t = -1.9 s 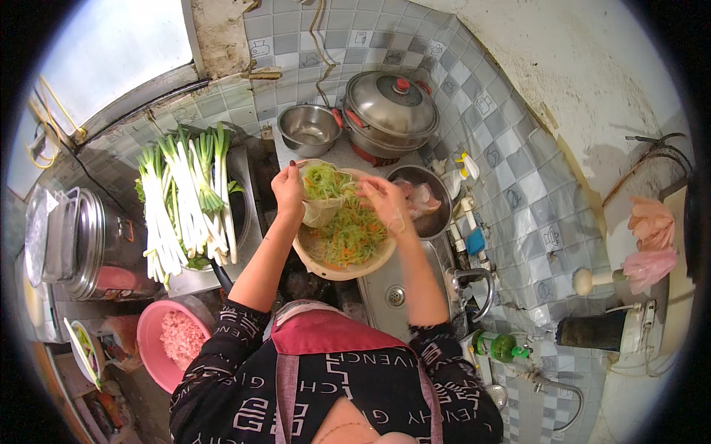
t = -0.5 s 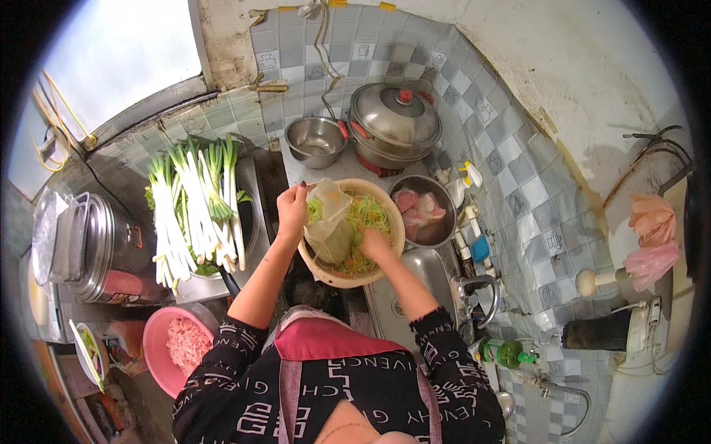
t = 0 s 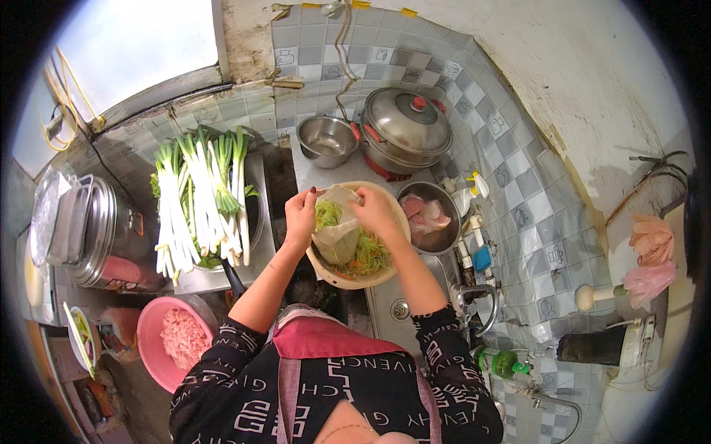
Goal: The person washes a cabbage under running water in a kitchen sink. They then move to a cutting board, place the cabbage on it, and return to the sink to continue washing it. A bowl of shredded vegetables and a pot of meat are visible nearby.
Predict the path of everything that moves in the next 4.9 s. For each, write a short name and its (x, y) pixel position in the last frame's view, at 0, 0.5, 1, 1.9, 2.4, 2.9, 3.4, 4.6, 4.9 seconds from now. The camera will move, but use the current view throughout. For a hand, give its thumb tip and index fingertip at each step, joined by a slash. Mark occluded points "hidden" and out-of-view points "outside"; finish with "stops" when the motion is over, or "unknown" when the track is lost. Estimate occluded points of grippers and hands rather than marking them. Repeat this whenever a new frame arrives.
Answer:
white mesh straining bag of shredded vegetables: (336, 228) (342, 227) (354, 198) (449, 293) (421, 323) (408, 317) (404, 314) (425, 312) (425, 312)
left hand: (316, 189)/(325, 191) (320, 190)/(330, 194) (323, 151)/(334, 165) (449, 248)/(451, 256) (421, 301)/(417, 303) (414, 295)/(410, 296) (410, 309)/(408, 309) (381, 319)/(383, 316) (389, 314)/(396, 309)
right hand: (356, 201)/(360, 197) (385, 217)/(385, 208) (408, 167)/(405, 168) (497, 296)/(495, 294) (456, 327)/(454, 326) (402, 329)/(402, 327) (377, 320)/(383, 315) (403, 256)/(406, 251) (383, 260)/(384, 248)

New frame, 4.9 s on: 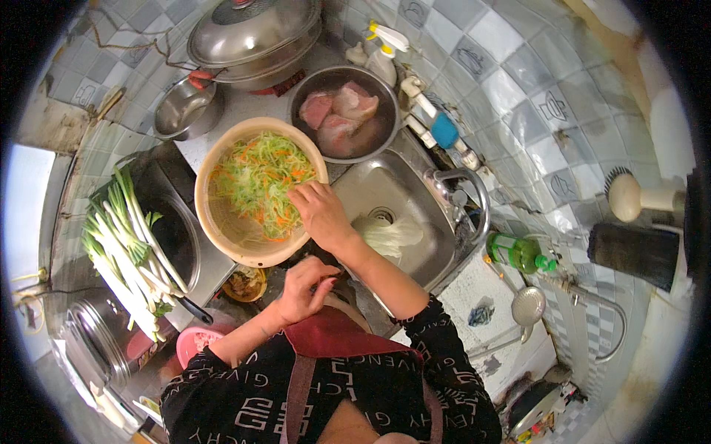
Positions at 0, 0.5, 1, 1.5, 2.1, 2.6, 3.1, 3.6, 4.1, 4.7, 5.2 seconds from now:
white mesh straining bag of shredded vegetables: (387, 236) (387, 236) (376, 241) (395, 237) (405, 240) (385, 227) (387, 235) (396, 240) (385, 235) (380, 237) (363, 225)
left hand: (332, 278)/(336, 270) (323, 252)/(327, 240) (368, 253)/(373, 266) (394, 237)/(403, 247) (400, 255)/(398, 265) (359, 232)/(362, 241) (358, 228)/(355, 234) (356, 231)/(358, 242) (370, 234)/(360, 247) (368, 232)/(360, 236) (352, 223)/(356, 233)
right hand: (298, 210)/(292, 195) (320, 235)/(317, 213) (384, 249)/(386, 240) (362, 282)/(366, 269) (398, 249)/(387, 241) (418, 236)/(406, 229) (401, 238)/(391, 227) (397, 228)/(384, 212) (404, 249)/(394, 246) (400, 246)/(387, 245) (378, 212)/(379, 214)

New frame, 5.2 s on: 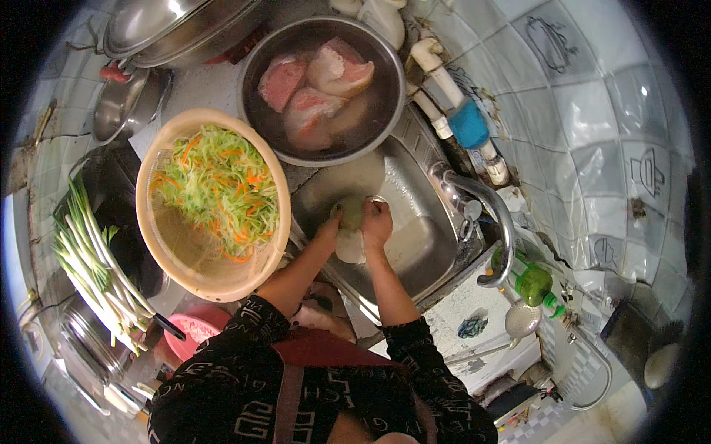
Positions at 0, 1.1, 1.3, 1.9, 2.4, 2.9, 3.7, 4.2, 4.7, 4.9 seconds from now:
white mesh straining bag of shredded vegetables: (351, 218) hidden hidden (357, 207) (370, 227) (350, 210) hidden hidden (367, 208) (366, 212)
left hand: (340, 209)/(345, 217) (336, 219)/(345, 221) (336, 218)/(347, 220) (354, 213)/(370, 220) (343, 238)/(340, 223) (353, 231)/(345, 228) (347, 213)/(344, 215) (349, 210)/(344, 214) (357, 218)/(357, 220) (355, 220)/(346, 211)
right hand: (370, 204)/(372, 205) (341, 192)/(354, 175) (341, 191)/(353, 176) (392, 189)/(390, 183) (403, 232)/(384, 218) (371, 196)/(371, 191) (346, 182)/(362, 171) (354, 173)/(365, 165) (401, 217)/(379, 204) (379, 212)/(378, 205)

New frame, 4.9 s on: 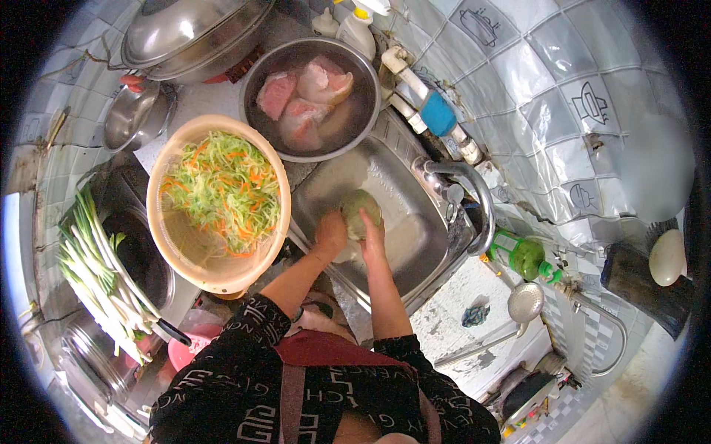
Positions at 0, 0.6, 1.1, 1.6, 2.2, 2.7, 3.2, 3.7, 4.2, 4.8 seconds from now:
white mesh straining bag of shredded vegetables: (360, 214) (347, 221) (343, 218) (339, 216) (375, 214) (352, 230) (339, 214) hidden hidden (353, 216)
left hand: (351, 223)/(341, 216) (347, 243)/(342, 245) (343, 233)/(341, 236) (344, 223)/(338, 222) (358, 221)/(367, 231) (352, 245)/(344, 246) (332, 230)/(330, 233) (338, 212)/(335, 209) (336, 216)/(333, 218) (347, 228)/(349, 233)
right hand: (371, 210)/(370, 206) (356, 205)/(359, 202) (349, 193)/(361, 183) (350, 184)/(360, 174) (408, 226)/(378, 211) (367, 213)/(374, 211) (347, 200)/(358, 196) (346, 194)/(359, 185) (347, 188)/(359, 179) (374, 224)/(371, 215)

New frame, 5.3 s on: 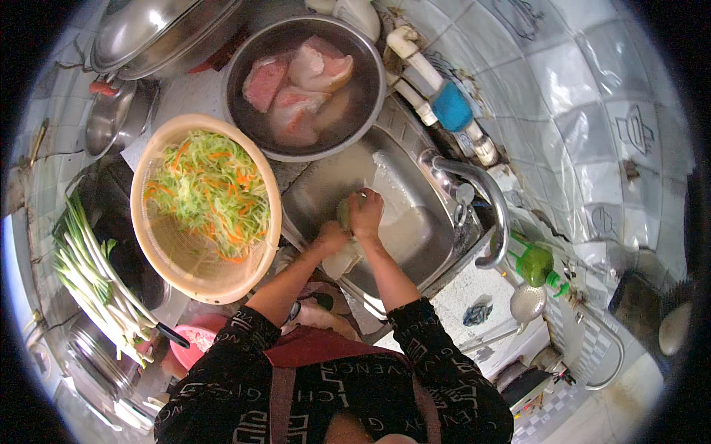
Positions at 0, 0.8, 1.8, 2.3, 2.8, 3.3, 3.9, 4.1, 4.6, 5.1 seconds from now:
white mesh straining bag of shredded vegetables: (344, 216) hidden (360, 207) (360, 226) (344, 219) (340, 212) (336, 204) (334, 201) (359, 207) (356, 220)
left hand: (352, 233)/(343, 236) (349, 210)/(338, 206) (356, 212)/(356, 226) (354, 230)/(351, 227) (353, 233)/(348, 230) (347, 219)/(342, 218) (344, 208)/(336, 206) (340, 209)/(334, 212) (354, 216)/(356, 225) (353, 240)/(348, 240)
right hand: (354, 198)/(367, 191) (341, 192)/(361, 177) (386, 222)/(361, 214) (367, 208)/(385, 204) (357, 205)/(360, 199) (341, 189)/(360, 174) (340, 176)/(350, 166) (350, 165)/(358, 159) (381, 219)/(376, 209) (367, 198)/(375, 202)

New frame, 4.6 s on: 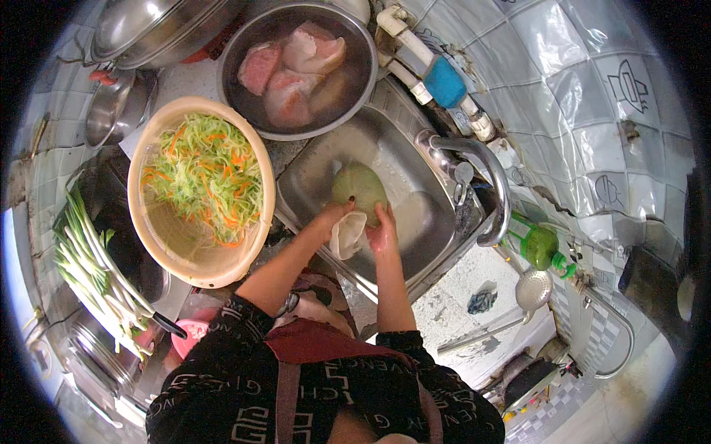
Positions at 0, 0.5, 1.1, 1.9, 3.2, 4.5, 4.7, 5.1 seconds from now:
white mesh straining bag of shredded vegetables: (359, 193) (357, 207) (341, 200) hidden (345, 202) hidden hidden (352, 194)
left hand: (354, 202)/(357, 213) (354, 228)/(349, 228) (350, 223)/(345, 224) (352, 206)/(346, 209) (355, 214)/(357, 222) (347, 204)/(340, 205) stops
right hand: (382, 204)/(377, 195) (368, 184)/(376, 190) (347, 180)/(364, 168) (343, 171)/(361, 154) (350, 179)/(362, 172) (324, 186)/(336, 173) (328, 176)/(339, 163) (376, 188)/(378, 181)

